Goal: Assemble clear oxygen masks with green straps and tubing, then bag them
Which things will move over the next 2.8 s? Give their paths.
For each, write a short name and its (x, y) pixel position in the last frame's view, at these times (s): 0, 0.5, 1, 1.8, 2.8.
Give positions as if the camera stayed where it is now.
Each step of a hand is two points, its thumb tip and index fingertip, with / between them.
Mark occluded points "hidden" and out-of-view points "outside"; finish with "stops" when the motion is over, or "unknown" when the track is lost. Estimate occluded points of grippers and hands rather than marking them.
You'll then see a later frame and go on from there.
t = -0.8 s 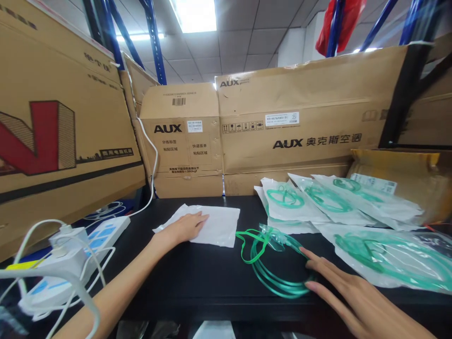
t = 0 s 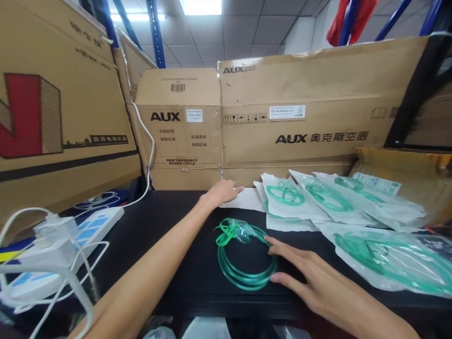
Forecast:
coiled green tubing: (247, 258) (237, 258) (238, 263) (241, 250) (259, 229)
clear oxygen mask: (240, 231) (233, 236) (231, 244) (197, 234) (199, 240)
green elastic strap: (226, 233) (219, 252) (221, 266) (203, 247) (209, 240)
left hand: (245, 189)/(239, 188) (233, 225)/(230, 230) (240, 238)/(239, 245) (205, 221)/(207, 224) (213, 250)/(213, 244)
right hand: (277, 281)/(268, 250) (252, 239)/(246, 243) (252, 243)/(247, 253) (247, 237)/(241, 224) (254, 202)/(267, 219)

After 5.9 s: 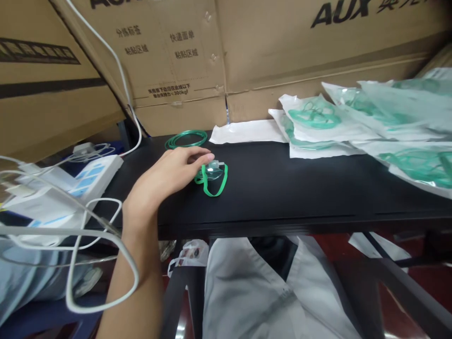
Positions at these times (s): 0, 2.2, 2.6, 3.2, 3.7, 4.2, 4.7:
clear oxygen mask: (210, 170) (222, 169) (223, 172) (262, 156) (283, 139) (282, 149) (311, 133)
green elastic strap: (215, 183) (233, 179) (235, 180) (258, 183) (274, 156) (260, 154) (261, 156)
left hand: (214, 157)/(212, 156) (237, 156)/(236, 157) (231, 160)/(227, 162) (275, 157)/(272, 142) (275, 155)/(271, 154) (275, 161)/(263, 156) (254, 152)/(252, 146)

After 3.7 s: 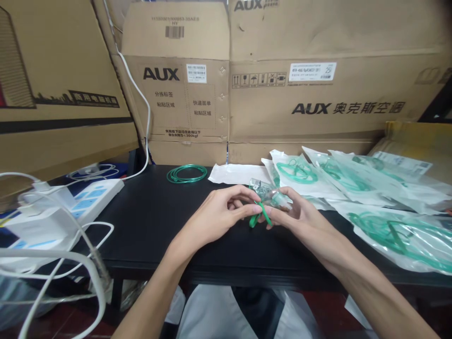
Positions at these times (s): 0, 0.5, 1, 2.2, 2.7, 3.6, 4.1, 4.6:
clear oxygen mask: (268, 195) (268, 202) (289, 193) (310, 172) (286, 191) (268, 202) (266, 201) (271, 210)
green elastic strap: (259, 214) (248, 210) (247, 208) (233, 216) (185, 213) (169, 211) stops
small metal nose clip: hidden hidden hidden hidden hidden hidden (262, 199) (270, 207)
left hand: (262, 207)/(259, 204) (262, 211)/(253, 206) (246, 200)/(245, 193) (241, 222)/(236, 215) (163, 216)/(174, 221) (269, 193)/(269, 205) (271, 197)/(271, 201) (273, 205)/(276, 201)
right hand: (264, 210)/(267, 199) (264, 204)/(261, 190) (285, 195)/(283, 184) (307, 177)/(309, 164) (285, 197)/(281, 183) (274, 202)/(264, 191) (274, 202)/(266, 188) (272, 205)/(260, 197)

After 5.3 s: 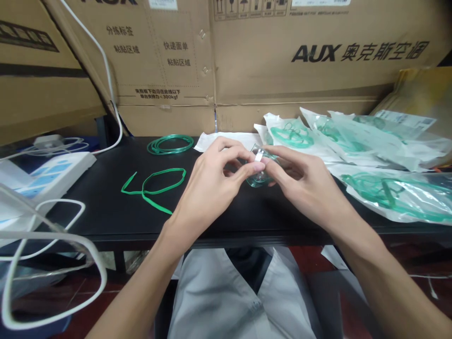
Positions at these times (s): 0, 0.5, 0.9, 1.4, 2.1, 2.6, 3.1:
clear oxygen mask: (259, 169) (263, 176) (259, 184) (258, 180) (254, 183) (230, 174) (202, 158)
small metal nose clip: (259, 158) (260, 165) (254, 179) (243, 179) (222, 191) (207, 199) (195, 209)
left hand: (262, 166)/(261, 167) (262, 173)/(261, 174) (257, 185)/(268, 169) (251, 189)/(251, 171) (222, 201)/(217, 202) (202, 196)/(206, 202) (189, 207)/(196, 210)
right hand: (262, 162)/(250, 147) (263, 168)/(252, 156) (259, 174)/(251, 176) (256, 185)/(253, 173) (256, 184)/(252, 173) (234, 174)/(229, 164) (205, 159)/(203, 148)

